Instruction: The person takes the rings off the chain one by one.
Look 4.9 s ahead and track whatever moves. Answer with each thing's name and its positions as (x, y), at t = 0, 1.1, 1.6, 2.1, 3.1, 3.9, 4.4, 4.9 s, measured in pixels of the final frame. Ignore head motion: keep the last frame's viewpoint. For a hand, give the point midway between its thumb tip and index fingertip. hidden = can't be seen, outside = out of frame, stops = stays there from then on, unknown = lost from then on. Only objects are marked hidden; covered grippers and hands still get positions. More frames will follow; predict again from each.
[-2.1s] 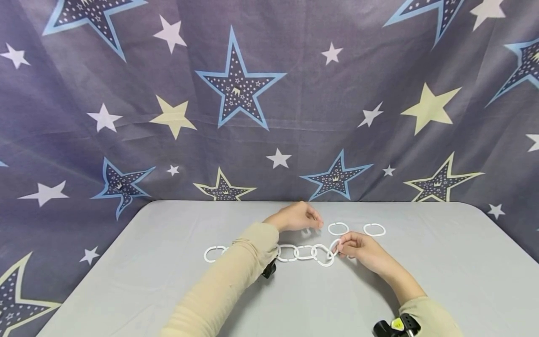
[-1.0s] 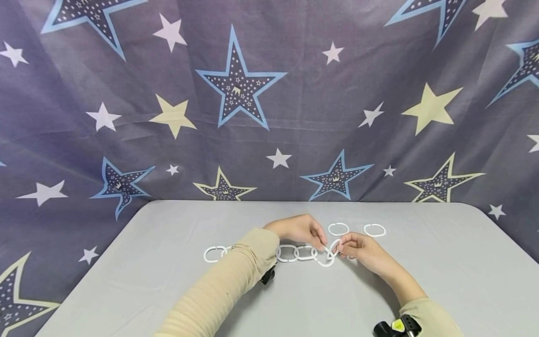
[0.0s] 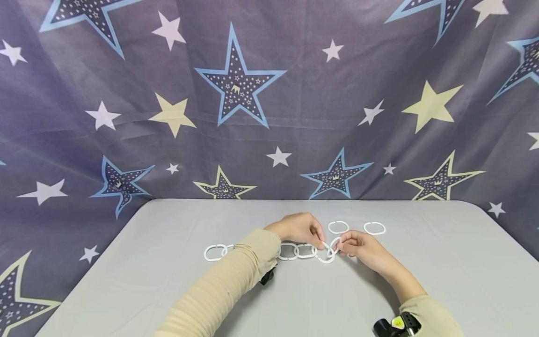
white plastic ring: (334, 246) (333, 242) (332, 242) (331, 241) (325, 239) (322, 236) stops
white plastic ring: (323, 253) (321, 243) (323, 242) (321, 239) (315, 238) (309, 235) stops
left hand: (317, 244) (311, 237) (311, 236) (310, 233) (303, 232) (298, 233) stops
right hand: (332, 245) (332, 242) (331, 242) (330, 241) (325, 239) (323, 238) stops

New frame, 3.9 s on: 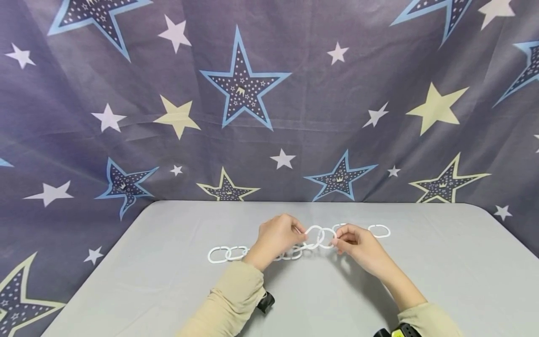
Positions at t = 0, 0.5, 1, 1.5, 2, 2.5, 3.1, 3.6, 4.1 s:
white plastic ring: (327, 238) (324, 238) (324, 239) (323, 241) (322, 243) (321, 245) (322, 247) (321, 247) (328, 245)
right hand: (327, 240) (325, 241) (325, 241) (323, 244) (323, 246) (322, 250) (322, 251) (322, 251) (327, 244)

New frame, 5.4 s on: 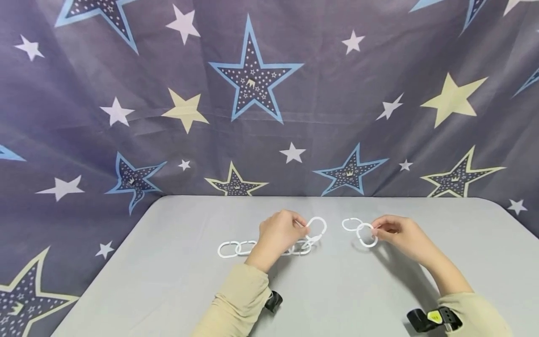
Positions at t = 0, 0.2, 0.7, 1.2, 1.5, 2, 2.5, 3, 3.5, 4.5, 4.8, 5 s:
white plastic ring: (366, 235) (366, 234) (382, 230) (394, 228) (393, 233) (394, 240) stops
right hand: (365, 229) (364, 229) (378, 223) (387, 220) (386, 225) (385, 233) (384, 233) (385, 232) (382, 230) (347, 236) (332, 241) (322, 243)

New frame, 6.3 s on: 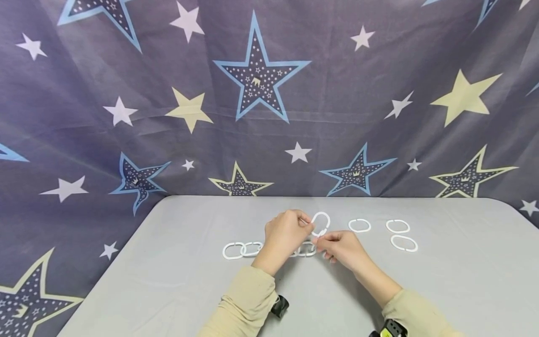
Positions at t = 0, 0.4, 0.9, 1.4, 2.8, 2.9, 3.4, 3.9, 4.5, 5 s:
white plastic ring chain: (253, 249) (253, 249) (290, 251) stops
white plastic ring: (320, 224) (318, 224) (316, 224) (313, 224) (307, 233) (307, 233) (306, 233) (305, 233) (303, 228) (306, 223)
left hand: (307, 224) (306, 224) (304, 223) (302, 222) (296, 227) (296, 227) (294, 227) (293, 226) (292, 222) (295, 218)

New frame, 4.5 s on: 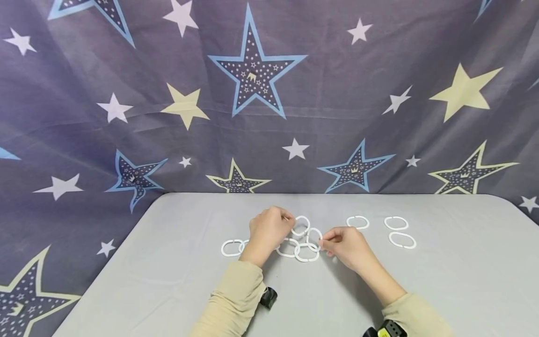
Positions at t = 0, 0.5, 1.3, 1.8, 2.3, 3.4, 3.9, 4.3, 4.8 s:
white plastic ring: (300, 226) (303, 221) (315, 216) (325, 219) (329, 221) stops
left hand: (289, 219) (292, 215) (304, 209) (314, 211) (318, 215) (304, 211) (295, 223) (295, 237) (297, 245)

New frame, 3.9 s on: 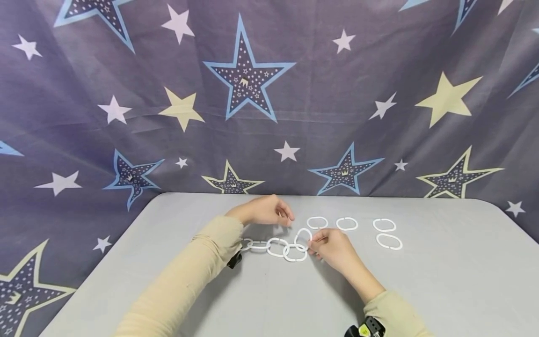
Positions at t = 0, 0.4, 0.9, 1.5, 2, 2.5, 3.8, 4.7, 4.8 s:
left hand: (286, 223) (284, 237) (286, 244) (288, 247) (287, 245) (288, 241) (284, 234) (281, 232) (281, 231)
right hand: (304, 244) (304, 244) (304, 244) (304, 244) (304, 241) (304, 236) (305, 229) (303, 232) (302, 234)

